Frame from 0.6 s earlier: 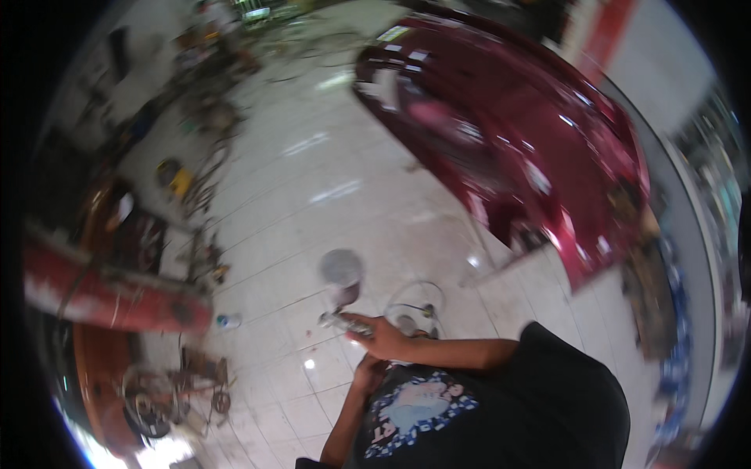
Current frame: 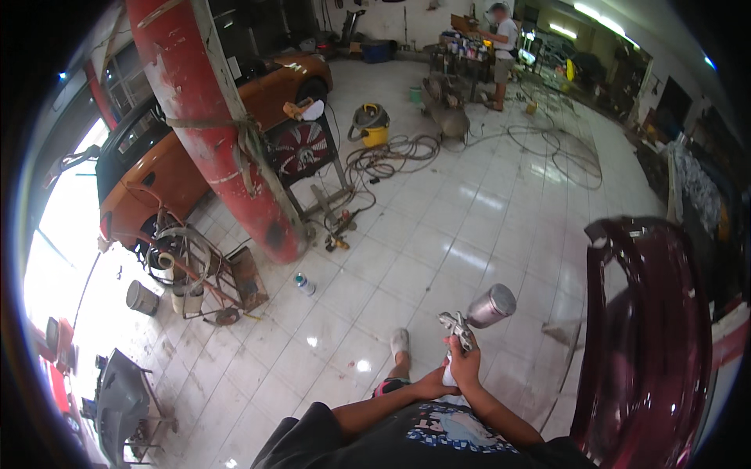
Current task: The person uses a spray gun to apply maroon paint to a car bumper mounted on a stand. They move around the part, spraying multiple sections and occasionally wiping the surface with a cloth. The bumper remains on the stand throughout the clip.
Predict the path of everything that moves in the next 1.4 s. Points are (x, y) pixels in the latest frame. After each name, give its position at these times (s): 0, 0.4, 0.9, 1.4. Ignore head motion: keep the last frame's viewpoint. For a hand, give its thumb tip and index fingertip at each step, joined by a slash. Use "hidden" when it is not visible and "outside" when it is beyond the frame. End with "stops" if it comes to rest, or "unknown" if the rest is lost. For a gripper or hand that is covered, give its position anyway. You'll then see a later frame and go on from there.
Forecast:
metal spray gun with paint cup: (472, 321) (479, 228) (465, 152) (478, 124)
left hand: (460, 391)/(463, 374) (459, 288)/(456, 271) (450, 186)/(453, 186) (465, 139)/(468, 142)
right hand: (454, 337)/(456, 328) (461, 231)/(462, 231) (452, 150)/(455, 152) (469, 122)/(471, 127)

